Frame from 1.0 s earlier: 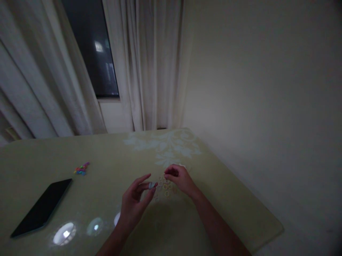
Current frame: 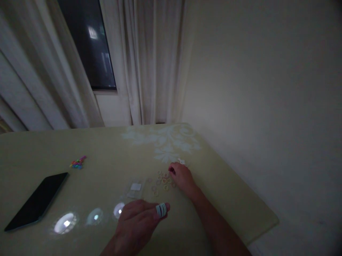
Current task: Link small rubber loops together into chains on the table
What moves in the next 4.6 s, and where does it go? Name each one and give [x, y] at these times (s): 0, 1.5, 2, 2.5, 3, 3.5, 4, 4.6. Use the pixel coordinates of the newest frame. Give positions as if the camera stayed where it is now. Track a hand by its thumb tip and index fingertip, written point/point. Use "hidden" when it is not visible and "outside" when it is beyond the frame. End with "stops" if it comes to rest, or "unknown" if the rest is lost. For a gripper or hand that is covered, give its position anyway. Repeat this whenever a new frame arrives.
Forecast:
bunch of light blue rubber loops: [161, 210] [156, 191] [157, 192] [158, 190] [157, 188] [158, 186] [157, 184] [154, 185]
left hand: [160, 213]/[169, 210] [159, 195]/[149, 192] [159, 195]/[151, 193] [158, 193]/[153, 194] [158, 191]/[153, 190] [156, 186]/[154, 187] [156, 186]/[153, 183] [156, 187]/[155, 181]
right hand: [171, 172]/[169, 172] [160, 190]/[160, 189] [161, 201]/[161, 192] [160, 199]/[163, 192] [159, 195]/[162, 191] [160, 187]/[164, 186] [159, 186]/[162, 184] [159, 177]/[162, 177]

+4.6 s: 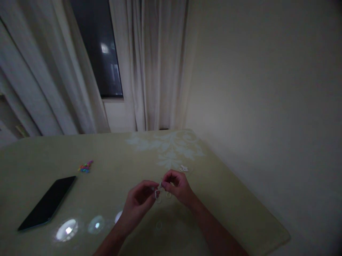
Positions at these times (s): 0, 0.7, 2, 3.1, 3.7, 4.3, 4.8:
bunch of light blue rubber loops: [157, 191] [156, 190] [156, 187] [154, 186] [147, 182] [153, 185] [154, 184]
left hand: [158, 194]/[158, 188] [158, 192]/[158, 188] [155, 188]/[155, 185] [155, 189]/[154, 187] [146, 185]/[145, 181] [154, 188]/[154, 183] [150, 182]/[148, 181]
right hand: [161, 184]/[164, 184] [159, 188]/[162, 187] [159, 183]/[162, 183] [160, 184]/[158, 182] [168, 174]/[167, 173] [154, 191]/[155, 190] [162, 179]/[164, 180]

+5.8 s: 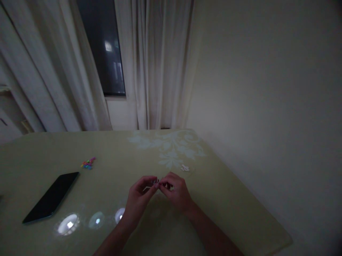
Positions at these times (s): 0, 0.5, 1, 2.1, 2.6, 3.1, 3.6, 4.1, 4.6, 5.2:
bunch of light blue rubber loops: [157, 181] [156, 182] [153, 182] [150, 179] [156, 183] [156, 184] [158, 187] [159, 189] hidden hidden
single light blue rubber loop: [159, 223] [159, 223] [159, 223] hidden [163, 184] hidden hidden hidden hidden hidden
left hand: [159, 184]/[156, 180] [158, 183]/[158, 180] [157, 183]/[156, 179] [154, 181]/[150, 174] [160, 187]/[158, 179] [159, 186]/[158, 179] [161, 189]/[160, 178] [163, 193]/[161, 182] [159, 191]/[163, 181] [161, 190]/[163, 179]
right hand: [157, 185]/[158, 187] [158, 186]/[158, 183] [159, 186]/[156, 184] [161, 220]/[161, 218] [161, 185]/[164, 184] [160, 186]/[162, 185] [163, 186]/[158, 185] [164, 188]/[160, 186] [156, 189]/[154, 185] [156, 186]/[155, 183]

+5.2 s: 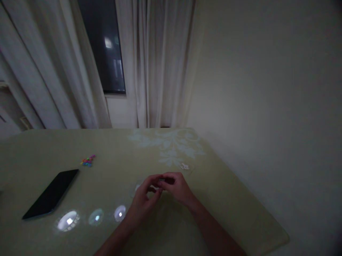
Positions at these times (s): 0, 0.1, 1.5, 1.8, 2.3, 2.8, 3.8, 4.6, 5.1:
left hand: [162, 187]/[163, 177] [162, 187]/[163, 177] [162, 185]/[163, 182] [161, 190]/[162, 181] [158, 189]/[159, 173] [159, 184]/[157, 178] [157, 184]/[159, 179] [138, 176]/[142, 174] [135, 181]/[142, 181]
right hand: [157, 183]/[155, 181] [157, 184]/[154, 181] [159, 184]/[157, 183] [158, 183]/[153, 183] [159, 184]/[152, 184] [157, 185]/[156, 181] [158, 181]/[156, 180] [159, 177]/[158, 182] [164, 172]/[164, 176]

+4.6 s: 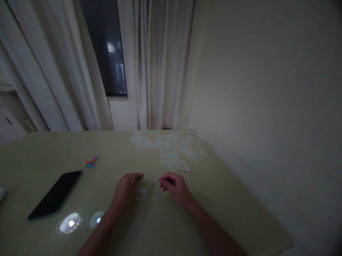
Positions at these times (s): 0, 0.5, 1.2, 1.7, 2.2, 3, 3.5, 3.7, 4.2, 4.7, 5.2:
left hand: [139, 178]/[143, 176] [137, 183]/[143, 183] [136, 187]/[145, 184] [147, 189]/[154, 187] [158, 200]/[160, 204] [156, 183]/[158, 181] [159, 184]/[159, 183] [158, 186]/[161, 183] [160, 186]/[160, 187] stops
right hand: [160, 179]/[160, 183] [165, 174]/[165, 178] [165, 183]/[164, 183] [166, 180]/[166, 180] [167, 183]/[167, 185] [162, 185]/[164, 187] [160, 184]/[163, 187] [161, 183]/[163, 187] [161, 182]/[163, 185] [162, 182]/[165, 186] [158, 187]/[161, 188]

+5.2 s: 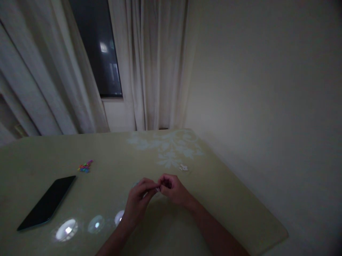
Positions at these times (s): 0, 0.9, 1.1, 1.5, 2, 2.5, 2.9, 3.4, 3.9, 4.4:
bunch of pale pink rubber loops: [158, 188] [155, 188] [156, 188] [156, 188] [154, 187] [155, 187] [155, 187] [155, 186] [151, 183] [154, 184]
left hand: [157, 188]/[159, 187] [155, 186]/[155, 186] [156, 188]/[157, 185] [157, 187]/[157, 186] [157, 186]/[155, 185] [157, 186]/[156, 184] stops
right hand: [156, 188]/[159, 188] [164, 179]/[166, 181] [159, 184]/[160, 186] [158, 186]/[159, 187] [157, 186]/[159, 183] [158, 183]/[159, 182] [160, 181]/[161, 180] [158, 185]/[158, 183] [163, 178]/[162, 177] [160, 177]/[161, 180]

